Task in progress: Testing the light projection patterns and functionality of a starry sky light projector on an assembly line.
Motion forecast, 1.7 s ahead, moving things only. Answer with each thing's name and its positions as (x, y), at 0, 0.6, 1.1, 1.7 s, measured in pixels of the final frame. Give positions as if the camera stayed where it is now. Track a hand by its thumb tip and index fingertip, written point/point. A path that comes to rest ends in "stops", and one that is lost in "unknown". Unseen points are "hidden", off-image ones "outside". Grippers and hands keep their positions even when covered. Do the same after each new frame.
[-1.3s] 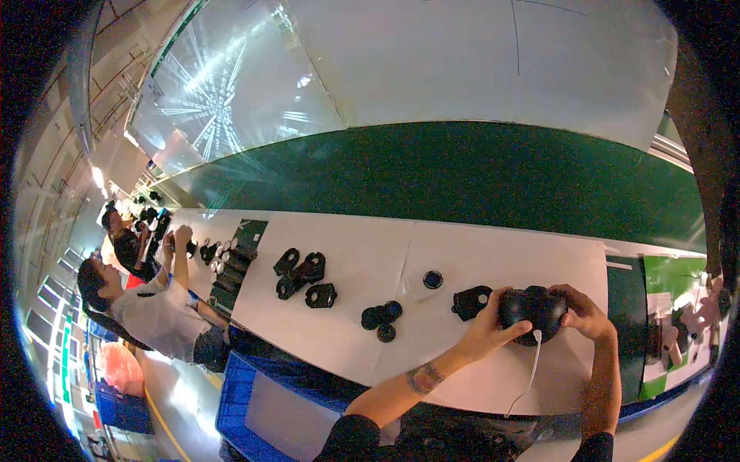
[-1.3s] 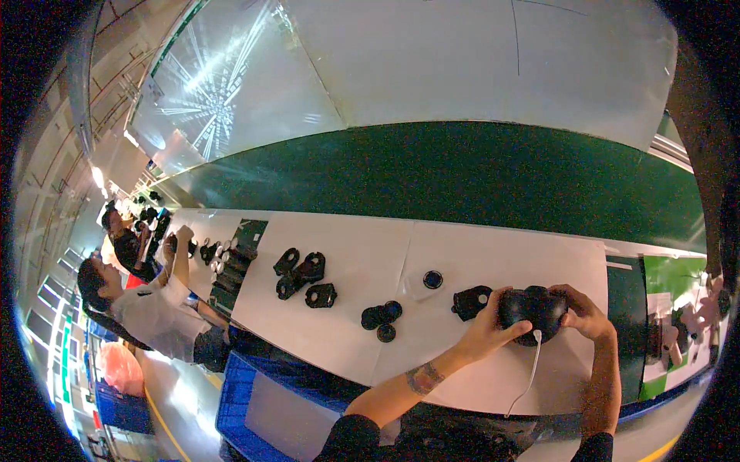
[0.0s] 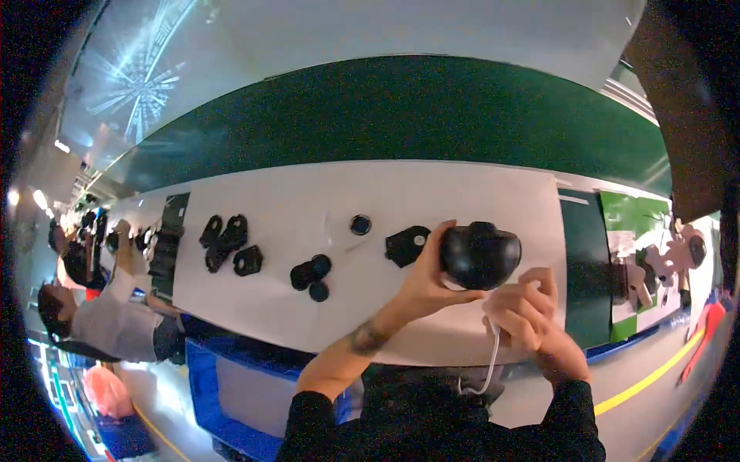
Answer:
black round star projector: (480, 255) (363, 112) (346, 118) hidden
white power cable: (493, 359) (469, 337) (480, 330) (498, 313)
left hand: (481, 298)/(449, 221) (381, 128)/(339, 107) (351, 135)/(306, 115) (264, 396)/(265, 391)
right hand: (484, 312)/(491, 311) (462, 314)/(465, 305) (457, 312)/(453, 303) (461, 291)/(456, 290)

